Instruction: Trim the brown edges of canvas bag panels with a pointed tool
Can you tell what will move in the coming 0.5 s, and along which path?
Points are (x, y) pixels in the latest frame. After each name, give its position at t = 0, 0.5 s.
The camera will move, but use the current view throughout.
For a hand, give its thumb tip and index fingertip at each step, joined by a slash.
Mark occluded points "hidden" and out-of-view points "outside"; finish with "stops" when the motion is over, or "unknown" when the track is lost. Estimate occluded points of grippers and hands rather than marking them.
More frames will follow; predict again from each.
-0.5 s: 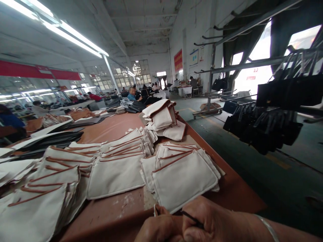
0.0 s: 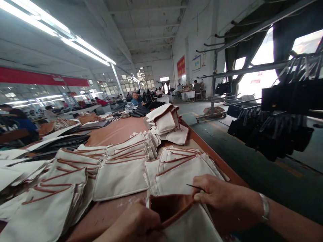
thin black pointed tool: (195, 188) (188, 182)
canvas bag panel with brown edge: (183, 220) (176, 224)
right hand: (194, 204)/(192, 200) (182, 217)/(183, 210)

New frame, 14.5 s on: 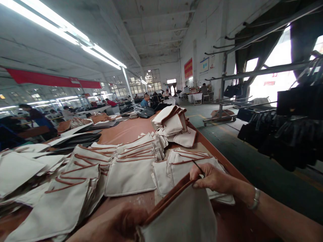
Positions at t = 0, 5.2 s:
thin black pointed tool: (198, 167) (207, 133)
canvas bag panel with brown edge: (182, 216) (167, 108)
left hand: outside (192, 161)/(192, 159)
right hand: (194, 188)/(196, 184) (198, 137)/(199, 140)

